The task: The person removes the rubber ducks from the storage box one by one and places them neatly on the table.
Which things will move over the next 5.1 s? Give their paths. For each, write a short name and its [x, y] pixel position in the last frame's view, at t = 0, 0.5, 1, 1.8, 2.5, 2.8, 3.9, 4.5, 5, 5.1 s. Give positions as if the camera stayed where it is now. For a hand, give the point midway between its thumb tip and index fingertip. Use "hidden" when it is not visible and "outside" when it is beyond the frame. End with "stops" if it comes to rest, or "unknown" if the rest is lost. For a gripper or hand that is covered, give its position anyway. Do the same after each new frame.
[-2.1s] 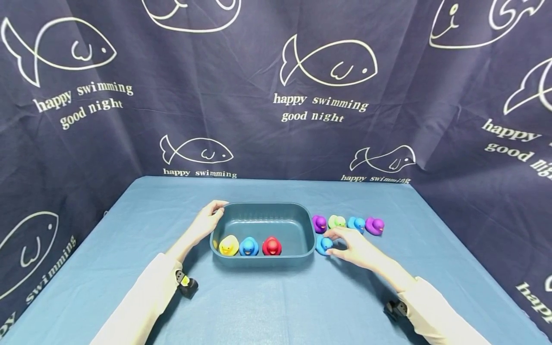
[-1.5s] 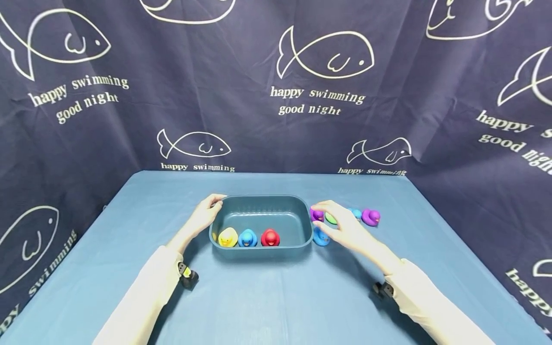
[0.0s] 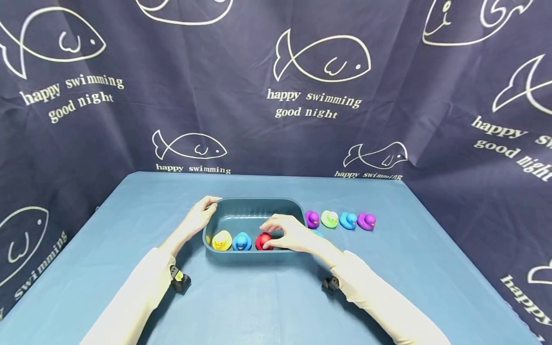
red rubber duck: [264, 242] [266, 242] [266, 241] [267, 235] [276, 228] [283, 229] [302, 225] [310, 224] [319, 225] [320, 225]
right hand: [268, 239] [268, 242] [269, 241] [270, 236] [280, 229] [287, 230] [307, 226] [316, 226] [325, 227] [327, 227]

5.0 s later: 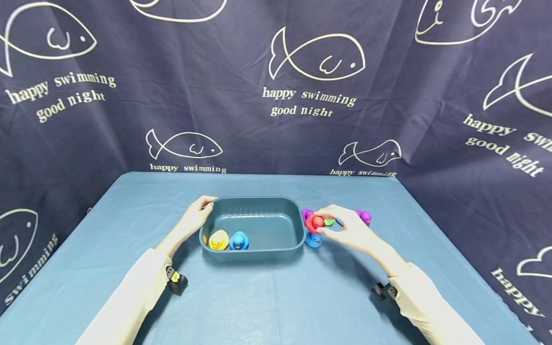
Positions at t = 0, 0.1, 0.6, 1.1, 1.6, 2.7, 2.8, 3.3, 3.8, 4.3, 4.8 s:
red rubber duck: [316, 223] [317, 223] [324, 227] [329, 229] [333, 235] stops
right hand: [322, 225] [324, 225] [332, 228] [337, 230] [341, 235] [340, 238] [340, 238] [339, 238] [334, 233] [317, 229] [299, 229]

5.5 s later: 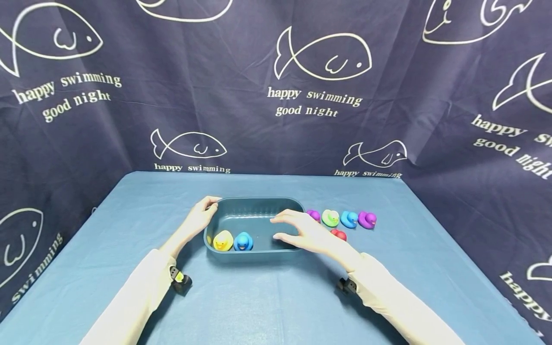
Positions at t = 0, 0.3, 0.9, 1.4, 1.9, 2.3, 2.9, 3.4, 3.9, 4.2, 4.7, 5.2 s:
blue rubber duck: [243, 242] [243, 242] [243, 242] [243, 242] [243, 242] [243, 242] [243, 242] [243, 241] [244, 242] [245, 242] [246, 239] [251, 234]
right hand: [277, 232] [268, 233] [255, 233] [245, 233] [243, 239] [244, 239] [244, 242] [246, 238] [247, 241] [248, 242] [248, 239] [253, 234]

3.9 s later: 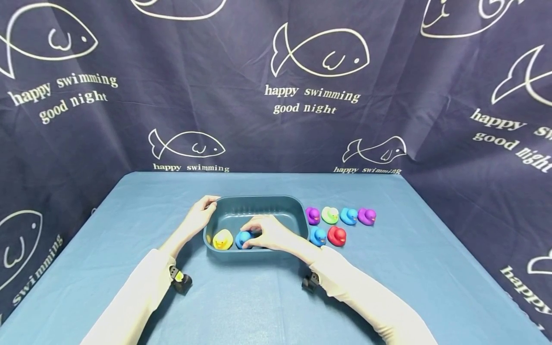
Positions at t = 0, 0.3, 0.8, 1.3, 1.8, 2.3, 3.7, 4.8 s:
blue rubber duck: [244, 241] [244, 240] [245, 238] [250, 233] [255, 229] [265, 226] [294, 222] [311, 221]
right hand: [246, 240] [247, 241] [248, 238] [252, 233] [259, 229] [269, 227] [299, 222] [318, 222]

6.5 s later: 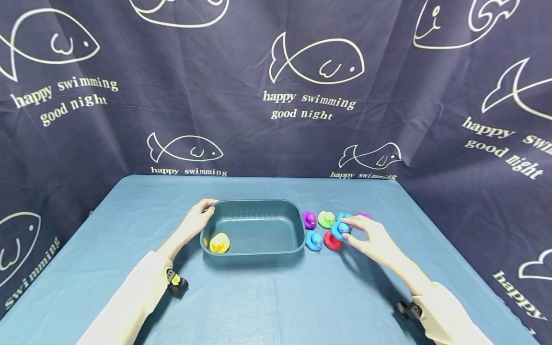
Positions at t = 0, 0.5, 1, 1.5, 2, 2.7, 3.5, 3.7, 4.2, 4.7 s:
blue rubber duck: [342, 230] [346, 231] [352, 233] [353, 237] stops
right hand: [349, 230] [354, 230] [361, 232] [362, 237] [360, 239] [361, 240] [360, 239] [360, 234] [345, 229] [325, 228]

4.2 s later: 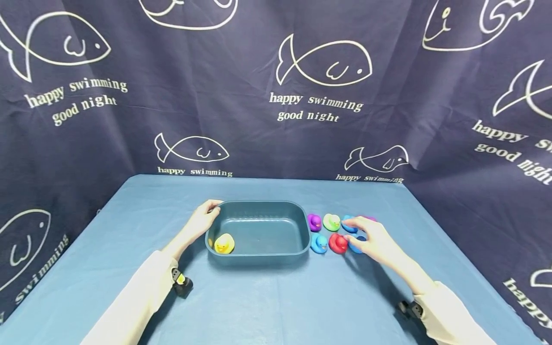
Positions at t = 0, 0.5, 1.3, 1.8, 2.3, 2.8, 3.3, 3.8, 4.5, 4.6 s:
right hand: [350, 232] [330, 230] [298, 232] [284, 233] [270, 234] [256, 235] [246, 235] [236, 237] [223, 240] [222, 240]

